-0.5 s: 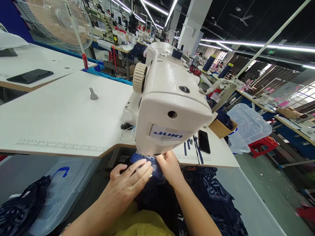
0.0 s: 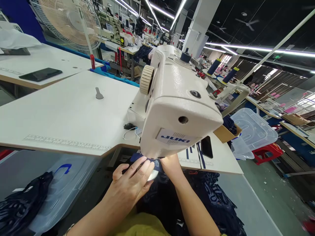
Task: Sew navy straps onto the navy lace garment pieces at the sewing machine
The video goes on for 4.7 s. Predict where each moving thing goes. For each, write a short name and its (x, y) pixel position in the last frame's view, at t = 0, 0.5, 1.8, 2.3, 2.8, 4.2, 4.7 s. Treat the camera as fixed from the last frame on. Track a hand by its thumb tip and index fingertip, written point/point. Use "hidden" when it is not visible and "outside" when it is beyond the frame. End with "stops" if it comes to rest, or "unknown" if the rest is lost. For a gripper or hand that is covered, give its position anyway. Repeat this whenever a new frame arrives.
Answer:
navy lace garment: (155, 184) (156, 185) (159, 192) (158, 197) (151, 193) (154, 184) (155, 180)
left hand: (150, 177)/(156, 169) (150, 177)/(158, 170) (139, 188)/(148, 180) (135, 202)/(141, 187) (144, 198)/(143, 201) (141, 178)/(156, 170) (141, 175)/(154, 165)

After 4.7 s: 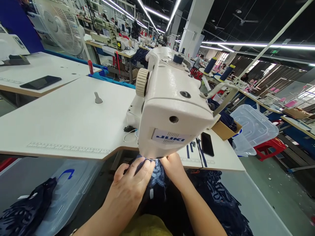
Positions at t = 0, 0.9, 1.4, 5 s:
navy lace garment: (156, 180) (156, 180) (157, 182) (147, 187)
left hand: (142, 176)/(155, 166) (144, 175)/(154, 165) (149, 176)/(156, 165) (147, 182)/(150, 169)

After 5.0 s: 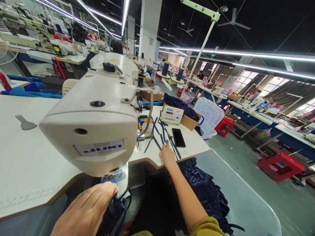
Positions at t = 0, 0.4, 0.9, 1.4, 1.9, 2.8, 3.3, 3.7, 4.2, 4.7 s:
navy lace garment: (114, 210) (113, 219) (108, 221) (107, 222) (110, 222) (116, 218) (117, 218) (117, 220) (116, 221) (120, 215)
short navy strap: (163, 140) (159, 147) (137, 165) (136, 165) (136, 163) hidden hidden hidden hidden hidden
left hand: (113, 204)/(116, 187) (117, 204)/(122, 189) (107, 207)/(115, 192) (110, 207)/(120, 192) (113, 201)/(123, 188) (118, 193)/(122, 180) (118, 193)/(122, 180) (113, 194)/(118, 181) (117, 197)/(121, 182) (121, 193)/(123, 179)
right hand: (162, 152)/(161, 150) (156, 149)/(156, 151) (127, 174)/(126, 172) (126, 175)/(126, 171) (127, 173)/(127, 169) (119, 163)/(114, 155) (120, 164)/(115, 155) (118, 163)/(112, 156) (120, 163)/(113, 156) (123, 163)/(115, 161)

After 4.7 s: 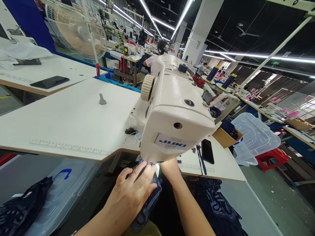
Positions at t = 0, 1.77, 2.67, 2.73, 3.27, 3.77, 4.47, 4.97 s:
navy lace garment: (150, 200) (156, 218) (156, 192) (155, 192) (156, 191) (158, 186) (165, 190) (142, 174)
left hand: (155, 181)/(158, 169) (151, 204)/(142, 216) (149, 184)/(161, 172) (150, 182)/(160, 172) (151, 178)/(158, 167) (150, 181)/(156, 168) (163, 210)/(159, 173) (107, 179)/(123, 162)
right hand: (158, 153)/(152, 149) (158, 194)/(156, 198) (162, 167)/(161, 165) (161, 165)/(161, 164) (161, 163)/(161, 162) (159, 162)/(159, 161) (187, 174)/(193, 181) (167, 170)/(168, 172)

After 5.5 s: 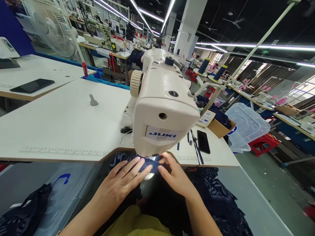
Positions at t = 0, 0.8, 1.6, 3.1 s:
right hand: (160, 167)/(157, 155) (159, 157)/(150, 157) (157, 156)/(149, 159) (156, 156)/(148, 159)

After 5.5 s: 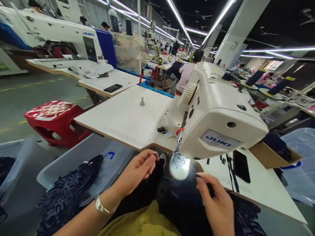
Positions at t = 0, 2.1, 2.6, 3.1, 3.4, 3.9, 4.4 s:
navy lace garment: (185, 197) hidden hidden (178, 202) (185, 203) (187, 201) (187, 201)

